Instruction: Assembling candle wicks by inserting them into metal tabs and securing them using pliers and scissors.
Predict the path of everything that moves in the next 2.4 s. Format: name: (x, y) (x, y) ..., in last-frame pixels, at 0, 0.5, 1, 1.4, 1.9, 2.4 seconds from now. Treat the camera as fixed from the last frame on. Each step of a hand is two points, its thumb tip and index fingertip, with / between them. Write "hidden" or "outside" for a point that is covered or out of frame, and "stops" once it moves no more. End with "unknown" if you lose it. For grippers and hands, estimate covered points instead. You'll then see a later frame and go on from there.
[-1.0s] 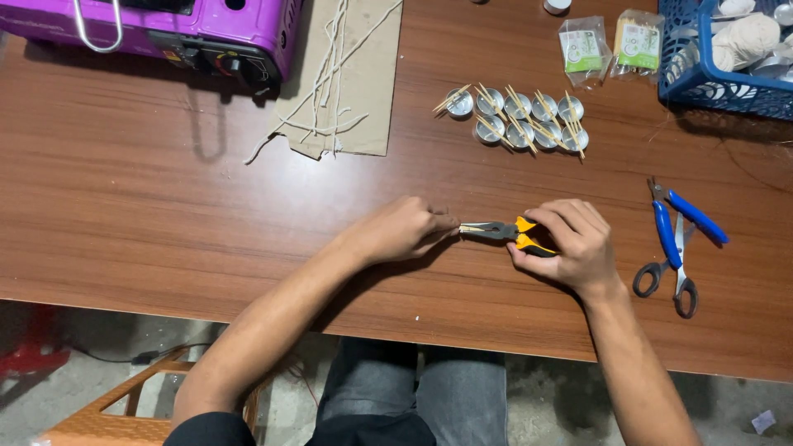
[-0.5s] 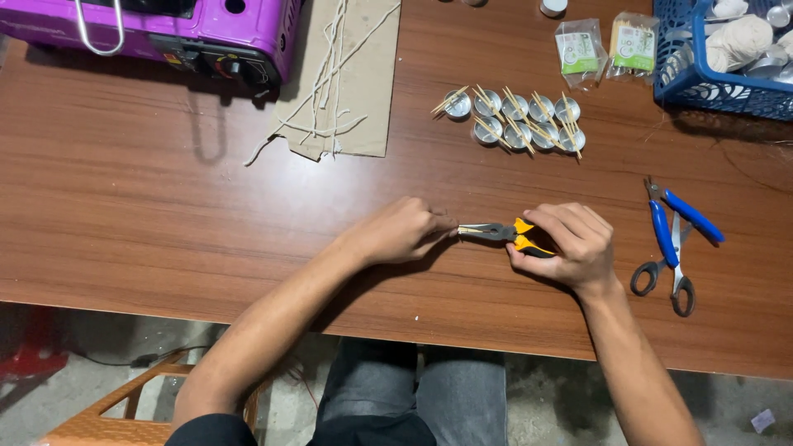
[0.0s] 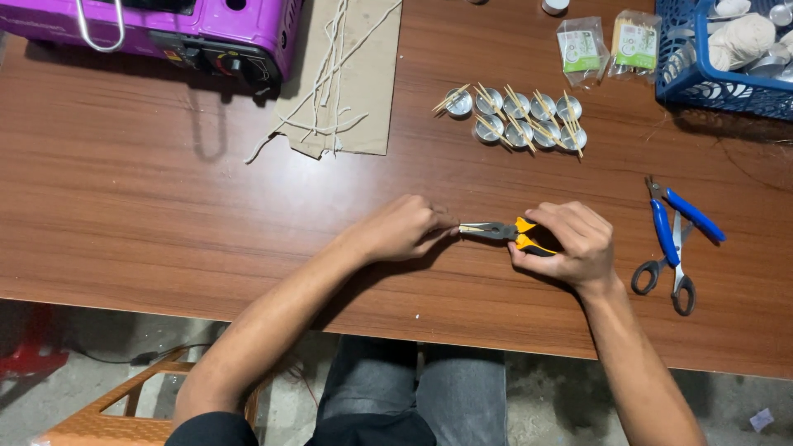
yellow and black needle-nose pliers: (518, 232) (517, 232) (520, 228) (531, 219) (563, 210) (512, 249)
wooden toothpick wick holder: (467, 229) (468, 229) (470, 226) (471, 220) (472, 194) (475, 200)
left hand: (455, 236)/(449, 239) (454, 234)/(455, 236) (454, 232)/(456, 233) (455, 227)/(468, 227) (461, 205)/(471, 202) (467, 213)/(475, 212)
right hand: (505, 243)/(526, 216) (506, 242)/(528, 216) (514, 237)/(540, 228) (527, 229)/(552, 239) (554, 233)/(521, 225) (505, 266)/(503, 287)

